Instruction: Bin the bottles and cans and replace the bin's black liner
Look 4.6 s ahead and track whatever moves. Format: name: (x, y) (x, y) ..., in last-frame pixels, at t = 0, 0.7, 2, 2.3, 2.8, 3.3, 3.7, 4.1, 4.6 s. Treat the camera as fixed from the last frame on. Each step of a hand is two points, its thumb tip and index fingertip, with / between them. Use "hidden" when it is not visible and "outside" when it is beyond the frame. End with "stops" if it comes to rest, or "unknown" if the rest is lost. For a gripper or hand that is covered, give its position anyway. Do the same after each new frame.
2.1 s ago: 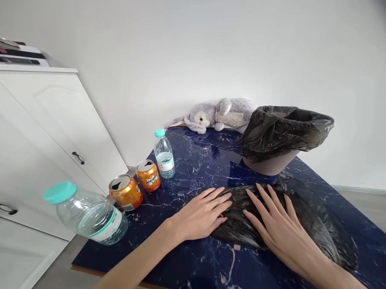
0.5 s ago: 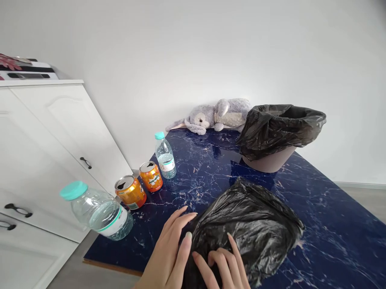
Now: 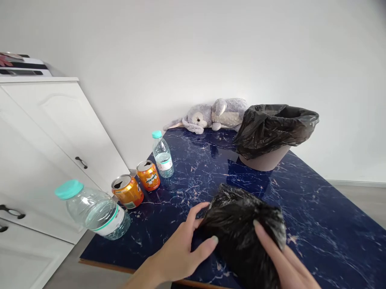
folded black bin bag: (244, 233) (251, 228) (256, 215) (249, 207) (242, 193) (241, 194) (260, 196) (309, 201) (384, 224)
left hand: (212, 236)/(209, 203) (242, 233)/(247, 206) unknown

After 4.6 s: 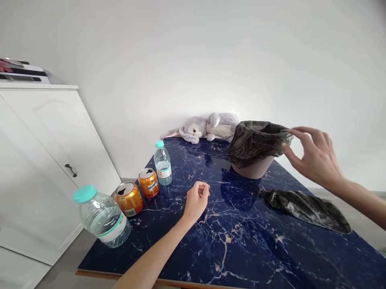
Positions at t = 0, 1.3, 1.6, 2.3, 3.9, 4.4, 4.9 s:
small grey waste bin: (253, 163) (225, 196) stops
black bin liner: (258, 141) (233, 177) (232, 176) (263, 190) stops
clear bottle with teal cap: (163, 165) (163, 165) (163, 165) (163, 165) (163, 165) (161, 166) (164, 145)
left hand: (209, 185)/(210, 189) (191, 180)/(192, 183) (191, 180)/(192, 183) (193, 186)/(194, 187) unknown
right hand: (283, 145)/(287, 132) (283, 188)/(283, 176) (269, 185)/(268, 187) (271, 211)/(275, 217) (272, 234)/(278, 245) (268, 232)/(276, 243) (261, 228)/(268, 237)

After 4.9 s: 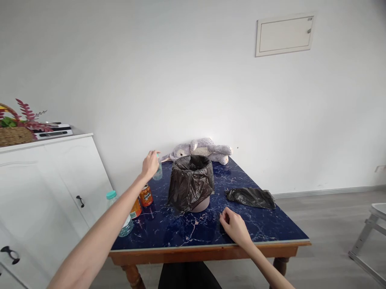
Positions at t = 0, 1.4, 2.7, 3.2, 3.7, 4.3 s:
clear bottle with teal cap: (157, 169) (182, 171) (182, 171) hidden hidden hidden
clear bottle with teal cap: (121, 217) (121, 217) hidden (184, 169) stops
orange soda can: (145, 196) (145, 196) (145, 196) (145, 196) (145, 196) (146, 177)
left hand: (164, 157)/(162, 152) (172, 157)/(172, 154) unknown

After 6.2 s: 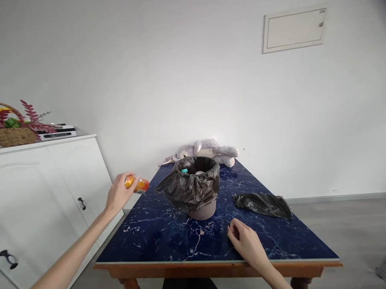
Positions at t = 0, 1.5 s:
orange soda can: (137, 184) (199, 173)
left hand: (139, 179)/(136, 177) (160, 214)/(157, 206)

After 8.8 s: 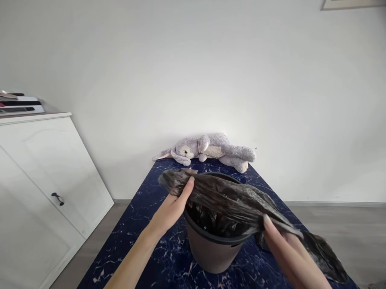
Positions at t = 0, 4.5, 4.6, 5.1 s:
left hand: (195, 182)/(197, 178) (216, 207)/(222, 206) (213, 207)/(221, 208) (209, 199)/(214, 194)

